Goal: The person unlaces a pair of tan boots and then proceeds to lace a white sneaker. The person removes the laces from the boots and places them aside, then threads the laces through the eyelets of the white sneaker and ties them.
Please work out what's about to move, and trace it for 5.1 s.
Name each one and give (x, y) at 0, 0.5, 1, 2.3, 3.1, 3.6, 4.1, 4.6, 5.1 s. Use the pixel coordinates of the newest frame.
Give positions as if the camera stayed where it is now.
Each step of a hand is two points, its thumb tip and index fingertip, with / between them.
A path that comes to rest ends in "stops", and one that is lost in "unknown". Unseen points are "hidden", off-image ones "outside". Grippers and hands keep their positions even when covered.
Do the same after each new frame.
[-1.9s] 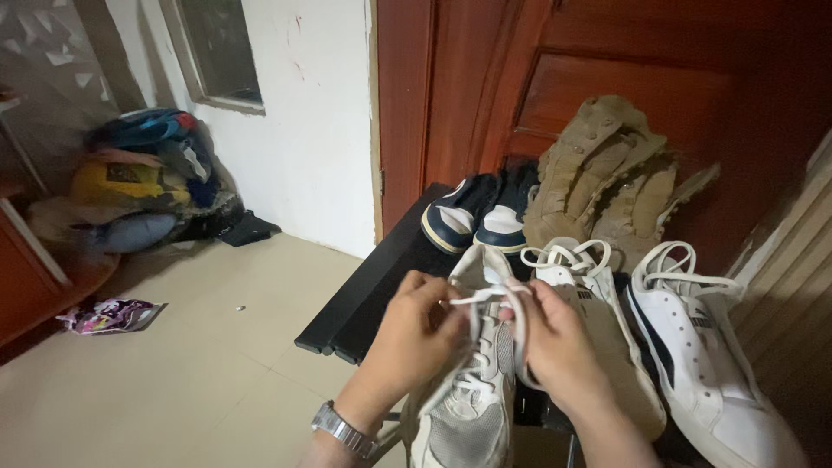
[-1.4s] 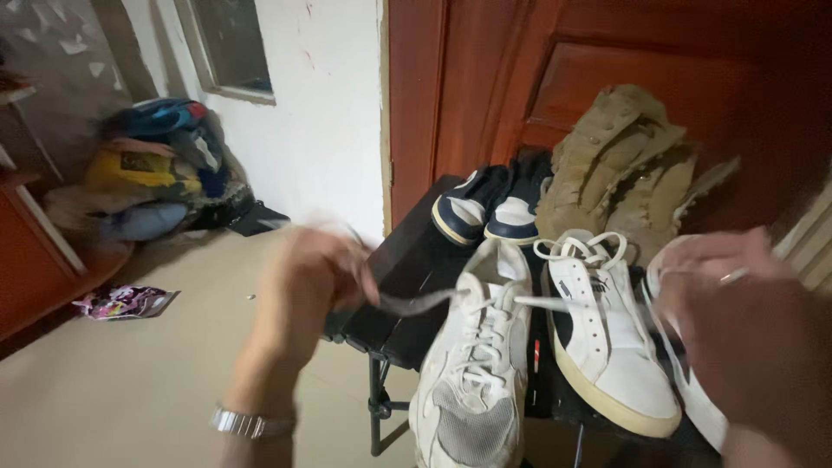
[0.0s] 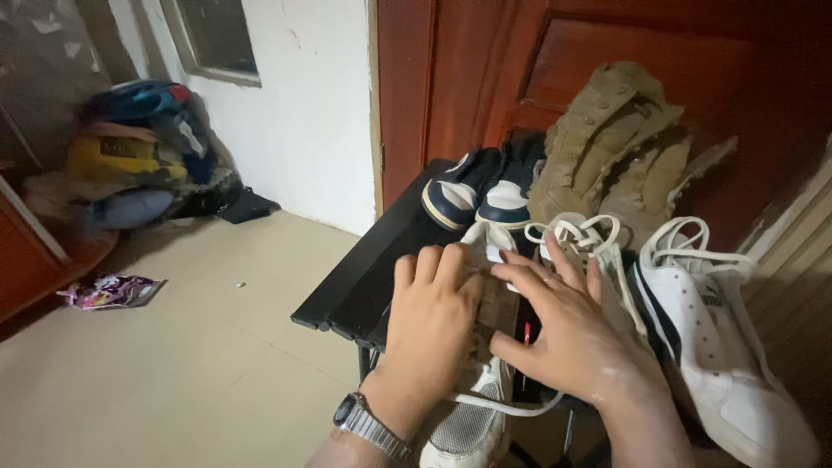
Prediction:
white and grey mesh sneaker: (484, 364) (471, 350) (478, 358) (467, 342) (475, 344) (488, 345) (472, 340) (488, 338) (476, 338)
white shoelace: (501, 406) (486, 311) (484, 316) (472, 308) (480, 312) (366, 288) (470, 301) (482, 299) (482, 307)
left hand: (467, 312)/(474, 286) (459, 296)/(452, 280) (458, 324)/(476, 292) (419, 278)/(416, 256) (429, 282)/(432, 261) (469, 298)/(484, 243) (433, 281)/(433, 272) (472, 297)/(485, 282) (437, 261)/(439, 254)
right hand: (497, 345)/(494, 270) (488, 340)/(490, 263) (485, 338)/(497, 263) (474, 337)/(495, 261) (481, 336)/(495, 259) (495, 340)/(500, 259) (494, 338)/(496, 261) (510, 288)/(492, 263) (509, 273)/(508, 267)

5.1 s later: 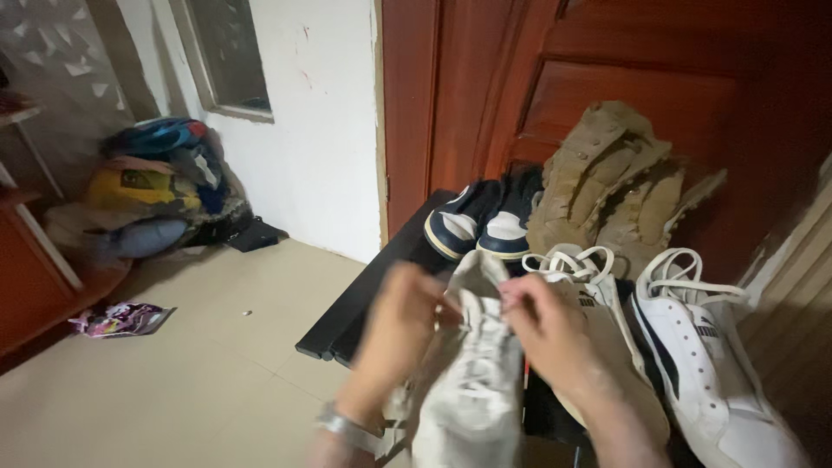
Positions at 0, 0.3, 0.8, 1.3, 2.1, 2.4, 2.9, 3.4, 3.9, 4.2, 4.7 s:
white and grey mesh sneaker: (473, 367) (473, 366) (478, 391) (479, 377) (480, 384) (473, 394) (485, 375) (483, 379) (489, 371) (472, 389) (478, 382)
white shoelace: (478, 335) (478, 353) (482, 387) (485, 324) (487, 325) (474, 335) (543, 305) (493, 340) (518, 313) (479, 320) (483, 327)
left hand: (435, 290)/(437, 284) (430, 328)/(434, 370) (472, 324)/(465, 301) (474, 324)/(455, 301) (486, 329)/(459, 304) (477, 333)/(459, 306) (483, 336)/(461, 306) (484, 339)/(463, 307) (483, 334)/(467, 306) (475, 334)/(465, 307) (479, 344)/(464, 310)
right hand: (505, 302)/(505, 296) (497, 309)/(497, 297) (482, 318)/(488, 306) (498, 299)/(504, 288) (495, 322)/(493, 310) (479, 321)/(487, 320) (605, 282)/(590, 278) (493, 338)/(498, 308) (557, 296)/(537, 282) (477, 330)/(476, 299) (500, 319)/(495, 314)

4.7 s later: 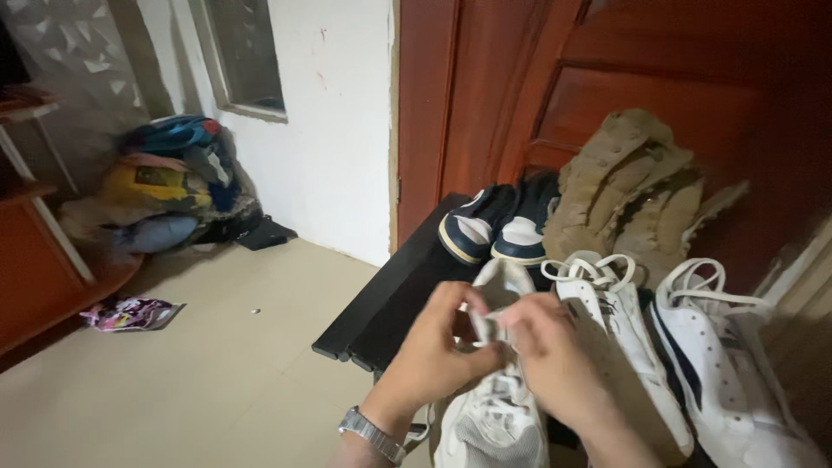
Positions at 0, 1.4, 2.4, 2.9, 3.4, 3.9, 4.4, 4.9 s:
white and grey mesh sneaker: (494, 387) (515, 389) (514, 395) (499, 389) (501, 387) (509, 372) (503, 380) (509, 381)
white shoelace: (499, 331) (529, 349) (524, 349) (514, 353) (507, 351) (523, 356) (500, 360) (514, 351)
left hand: (497, 349)/(481, 314) (503, 352)/(511, 332) (516, 342)/(516, 319) (498, 334)/(490, 324) (471, 355)/(484, 342) (497, 339)/(518, 281) (463, 331)/(465, 311) (500, 346)/(518, 320)
right hand: (516, 324)/(512, 319) (541, 328)/(526, 316) (536, 332)/(532, 317) (535, 325)/(526, 313) (536, 326)/(532, 315) (534, 325)/(531, 314) (544, 325)/(539, 314) (537, 322)/(529, 309)

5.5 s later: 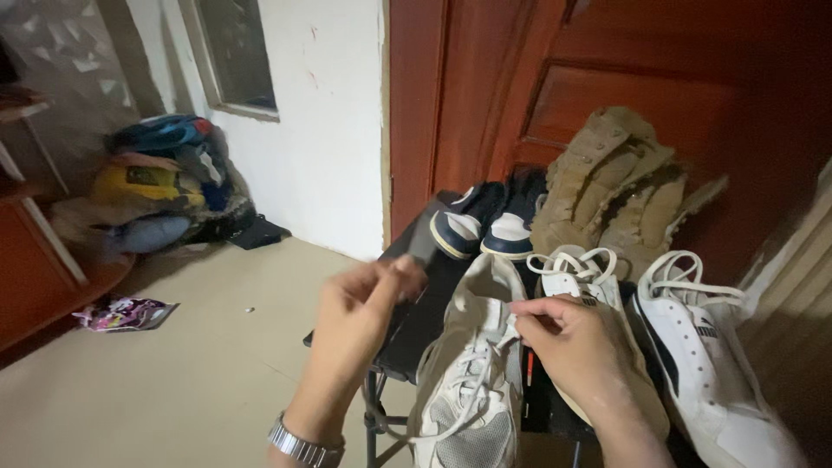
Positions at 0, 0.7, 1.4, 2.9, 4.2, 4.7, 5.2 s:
white shoelace: (468, 364) (466, 373) (454, 376) (480, 342) (494, 335) (461, 349) (484, 347)
left hand: (398, 257)/(408, 293) (453, 302)/(458, 333) (456, 348)/(423, 339) (459, 304)/(452, 327) (460, 307)/(440, 326) (418, 270)/(385, 288) (471, 304)/(453, 317)
right hand: (516, 320)/(510, 310) (489, 333)/(482, 317) (463, 346)/(473, 339) (470, 339)/(477, 302) (565, 293)/(554, 288) (471, 345)/(480, 320) (491, 322)/(496, 323)

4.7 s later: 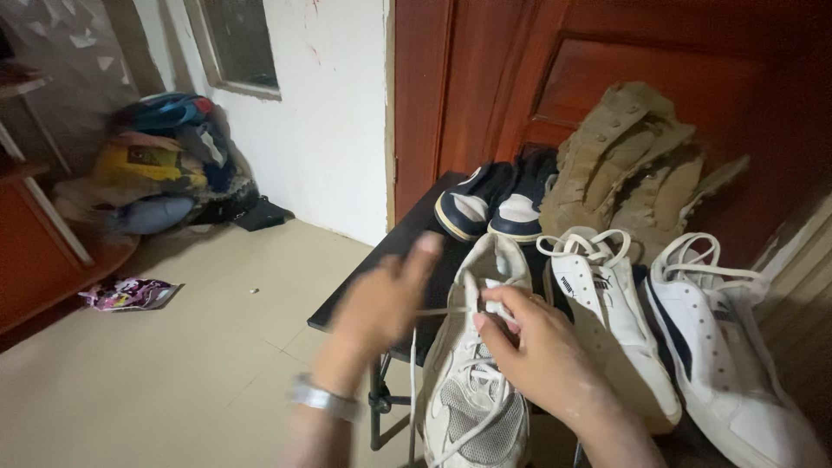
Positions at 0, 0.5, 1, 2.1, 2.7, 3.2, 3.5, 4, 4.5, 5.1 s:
white and grey mesh sneaker: (476, 354) (482, 353) (484, 353) (479, 363) (489, 377) (479, 350) (490, 362) (491, 372) (479, 366) (485, 364)
white shoelace: (468, 328) (491, 327) (510, 328) (496, 333) (500, 294) (481, 335) (490, 353) (494, 369) (482, 363) (486, 347)
left hand: (425, 248)/(390, 266) (480, 283)/(461, 296) (475, 291)/(462, 300) (481, 298)/(467, 302) (500, 327)/(503, 296) (410, 255)/(362, 223) (500, 286)/(457, 257) (496, 298)/(476, 279) (477, 291)/(468, 277) (464, 293)/(457, 264)
right hand: (479, 324)/(487, 299) (499, 302)/(503, 302) (536, 271)/(525, 273) (501, 313)/(501, 293) (557, 274)/(521, 271) (503, 332)/(506, 318) (507, 334)/(513, 323) (504, 348)/(516, 341) (492, 341)/(505, 330) (500, 332)/(496, 321)

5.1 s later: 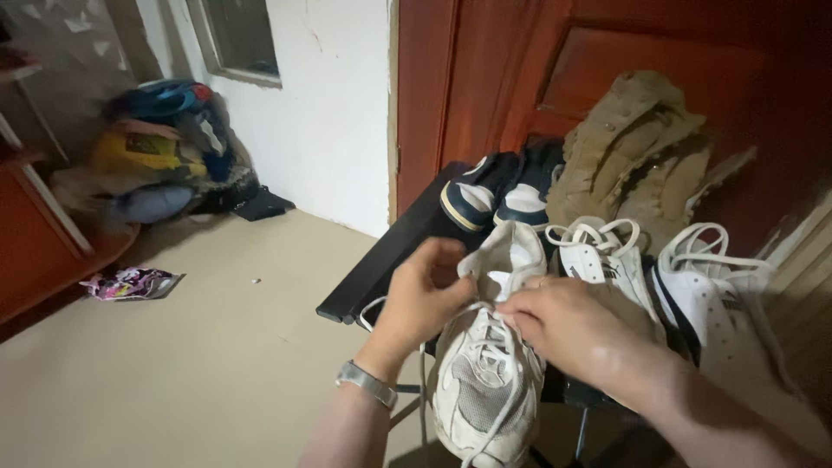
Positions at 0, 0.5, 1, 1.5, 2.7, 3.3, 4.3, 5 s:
white and grey mesh sneaker: (490, 347) (490, 343) (489, 341) (490, 339) (497, 341) (486, 339) (477, 333) (481, 341)
white shoelace: (491, 330) (495, 326) (495, 326) (507, 297) (528, 292) (533, 294) (523, 290) (496, 320)
left hand: (469, 277)/(462, 249) (472, 287)/(467, 251) (475, 284)/(478, 266) (476, 263)/(478, 249) (483, 275)/(478, 255) (477, 263)/(470, 246) (481, 267)/(450, 282) (469, 307)/(475, 274)
right hand: (505, 315)/(501, 305) (526, 322)/(537, 314) (523, 314)/(524, 311) (544, 306)/(519, 300) (588, 258)/(567, 265) (610, 283)/(593, 295) (623, 226)/(610, 245) (518, 312)/(503, 273)

